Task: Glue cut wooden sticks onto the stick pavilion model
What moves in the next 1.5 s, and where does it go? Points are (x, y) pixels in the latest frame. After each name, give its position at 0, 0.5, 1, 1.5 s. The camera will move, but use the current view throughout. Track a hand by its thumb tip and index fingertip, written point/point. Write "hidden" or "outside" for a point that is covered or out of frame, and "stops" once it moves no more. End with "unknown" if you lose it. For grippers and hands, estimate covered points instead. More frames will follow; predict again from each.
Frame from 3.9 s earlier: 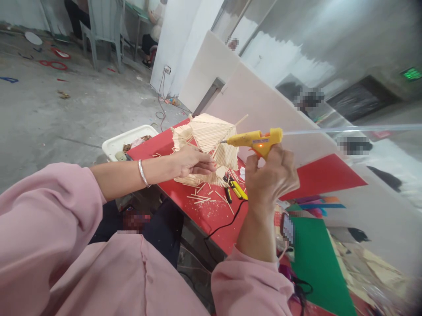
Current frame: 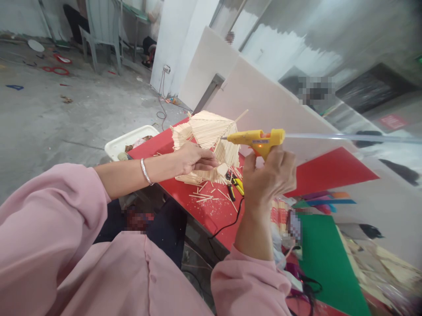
yellow hot glue gun: (260, 140) (260, 141) (261, 140) (272, 145)
left hand: (214, 154)/(216, 155) (214, 151)/(213, 154) (213, 153)/(214, 154) (197, 163)/(199, 166)
right hand: (253, 152)/(266, 145) (251, 152)/(268, 144) (253, 153)/(266, 143) (258, 153)/(277, 149)

